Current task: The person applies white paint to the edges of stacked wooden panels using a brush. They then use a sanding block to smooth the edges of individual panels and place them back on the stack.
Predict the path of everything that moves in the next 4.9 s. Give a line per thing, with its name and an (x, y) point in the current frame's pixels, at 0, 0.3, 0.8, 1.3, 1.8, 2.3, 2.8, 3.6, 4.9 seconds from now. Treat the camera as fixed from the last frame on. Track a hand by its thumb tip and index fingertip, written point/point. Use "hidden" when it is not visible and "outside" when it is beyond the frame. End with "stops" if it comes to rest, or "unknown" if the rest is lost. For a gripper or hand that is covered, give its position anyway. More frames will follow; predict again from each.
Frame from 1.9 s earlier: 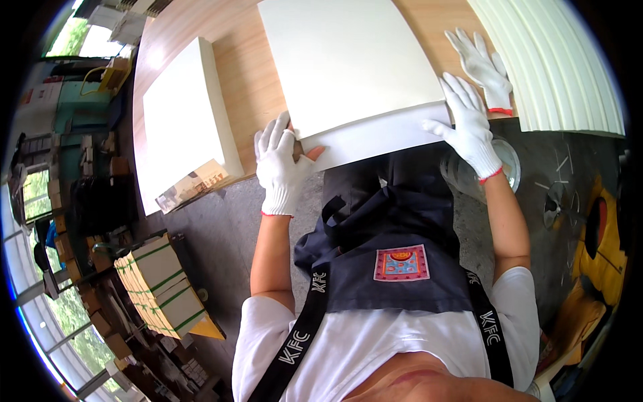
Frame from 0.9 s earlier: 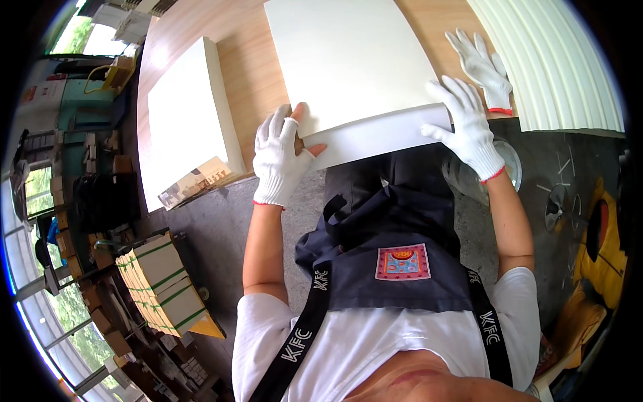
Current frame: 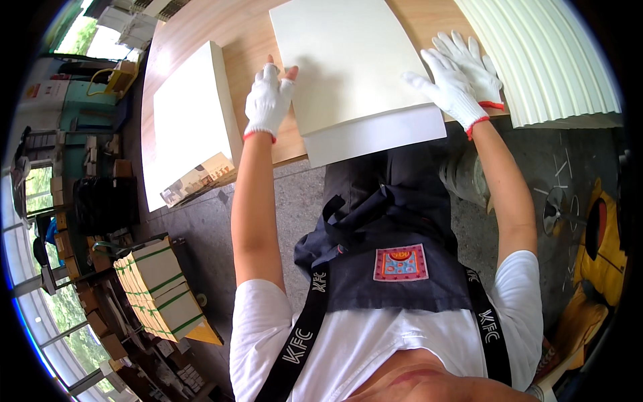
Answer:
white paper block with printed edge flap: (347, 60) (346, 58) (356, 50) (353, 55) (353, 57) (362, 47) (357, 51) (363, 50) (347, 43)
spare white glove with red cuff: (475, 68) (475, 68) (475, 68) (475, 68) (475, 68) (475, 68) (458, 67) (287, 134) (471, 77)
left hand: (298, 73)/(282, 70) (354, 157)/(348, 116) (333, 118)/(329, 119) (319, 108)/(318, 111) (327, 117)/(327, 93) (324, 108)/(378, 100) (330, 96)/(376, 99) (342, 98)/(391, 98) (314, 102)/(316, 101)
right hand: (408, 77)/(424, 52) (399, 94)/(402, 91) (385, 83)/(402, 88) (392, 98)/(407, 92) (393, 96)/(406, 90) (390, 95)/(399, 83) (465, 77)/(462, 63) (296, 142)/(274, 128) (437, 76)/(424, 59)

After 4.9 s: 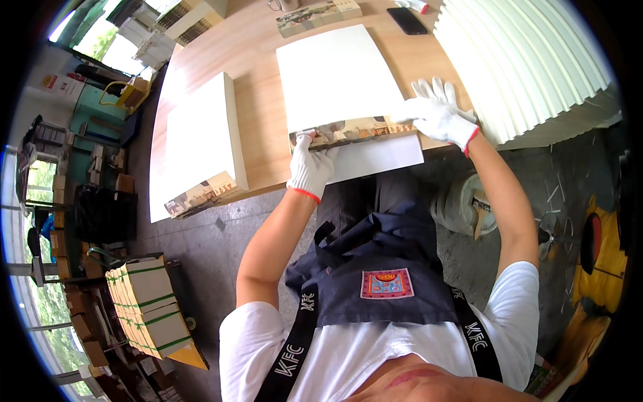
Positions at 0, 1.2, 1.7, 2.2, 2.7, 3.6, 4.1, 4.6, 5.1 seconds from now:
white paper block with printed edge flap: (337, 82) (199, 146) (198, 144) (200, 136) stops
plain white paper block: hidden hidden hidden hidden hidden outside (351, 95) (341, 98) (343, 98)
left hand: (309, 134)/(312, 133) (176, 199)/(176, 198) (177, 197)/(170, 195) (401, 47)/outside unknown
right hand: (419, 110)/(408, 96) (225, 127)/(249, 118) (222, 129)/(247, 118) (303, 152)/(311, 137) (388, 163)/(388, 156) (435, 142)/(424, 140) (391, 86)/(404, 89) (395, 91)/(413, 81) (407, 154)/(422, 119)

